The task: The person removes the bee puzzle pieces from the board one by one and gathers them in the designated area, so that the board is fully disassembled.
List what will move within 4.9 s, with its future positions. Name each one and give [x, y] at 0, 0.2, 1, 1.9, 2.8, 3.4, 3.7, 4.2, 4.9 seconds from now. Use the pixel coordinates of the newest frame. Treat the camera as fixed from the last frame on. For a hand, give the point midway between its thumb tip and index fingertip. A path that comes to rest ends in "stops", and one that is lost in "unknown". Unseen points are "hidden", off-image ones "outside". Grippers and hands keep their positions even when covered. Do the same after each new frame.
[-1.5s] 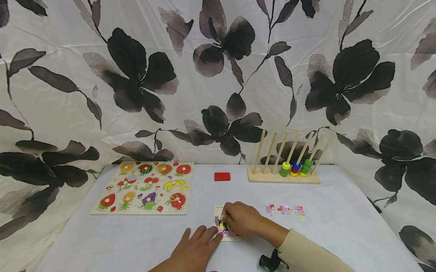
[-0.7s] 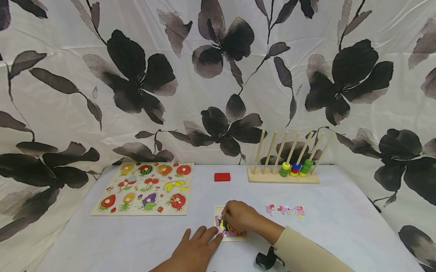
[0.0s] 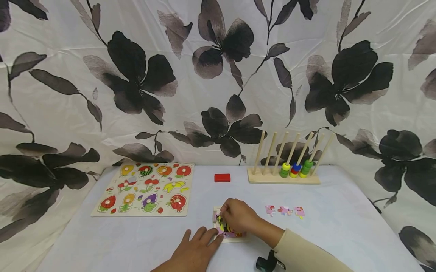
pink puzzle piece with bee tail: [217, 217] [219, 215] [242, 213] [268, 216] [273, 223] stops
right hand: [216, 213] [217, 210] [241, 209] [265, 213] [270, 221] [269, 220] [270, 220] [268, 217] [240, 216]

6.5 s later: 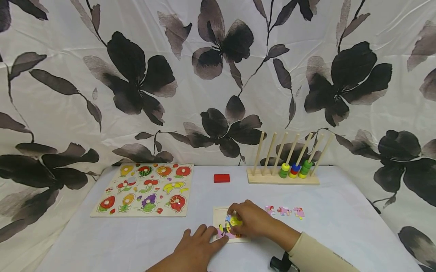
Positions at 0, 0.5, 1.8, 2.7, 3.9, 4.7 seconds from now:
puzzle piece with blue wings and stripes: [230, 223] [230, 221] [262, 218] [282, 223] [289, 227] [289, 228]
right hand: [224, 222] [225, 218] [258, 208] [274, 212] [281, 218] [279, 217]

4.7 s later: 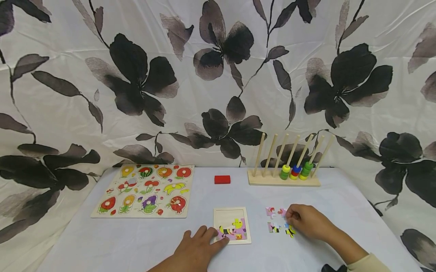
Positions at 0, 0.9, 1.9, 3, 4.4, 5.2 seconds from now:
puzzle piece with yellow bee face: [239, 224] [239, 224] [239, 223] [240, 225] [239, 222] [263, 215]
right hand: [280, 219] [245, 218] [235, 225] [237, 224] [236, 217] [259, 209]

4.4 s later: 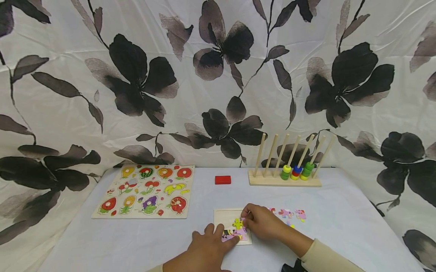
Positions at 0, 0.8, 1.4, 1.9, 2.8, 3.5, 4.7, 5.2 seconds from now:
puzzle piece with yellow bee face: [239, 223] [263, 215] [288, 217] [301, 223] [305, 228] stops
left hand: [230, 257] [231, 259] [230, 258] [229, 257] [231, 259] [219, 260] [218, 263] unknown
right hand: [237, 218] [259, 210] [284, 212] [297, 218] [301, 224] [299, 224] [240, 225] [222, 228]

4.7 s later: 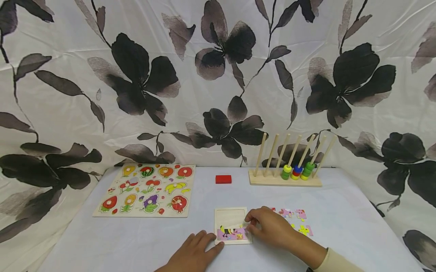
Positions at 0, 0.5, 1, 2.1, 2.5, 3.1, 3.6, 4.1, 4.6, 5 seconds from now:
pink corner puzzle piece with bee abdomen: [223, 234] [223, 234] [223, 234] [223, 234] [223, 234] [229, 225] [226, 229] [248, 226] [270, 231] [278, 239]
right hand: [240, 225] [223, 227] [220, 227] [221, 228] [221, 226] [227, 218] [224, 221] [244, 219] [265, 223] [272, 230]

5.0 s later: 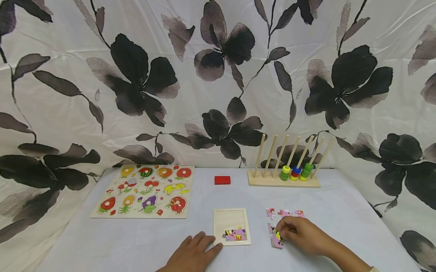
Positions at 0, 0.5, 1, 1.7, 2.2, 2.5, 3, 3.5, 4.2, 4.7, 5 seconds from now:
pink edge puzzle piece with bee belly: [230, 236] [230, 236] [230, 236] [230, 236] [230, 236] [230, 236] [230, 235] [230, 235] [231, 235] [241, 227] [250, 225]
right hand: [271, 231] [269, 236] [269, 237] [252, 230] [233, 230] [228, 231] [227, 234] [228, 233] [230, 231] [239, 225] [248, 222]

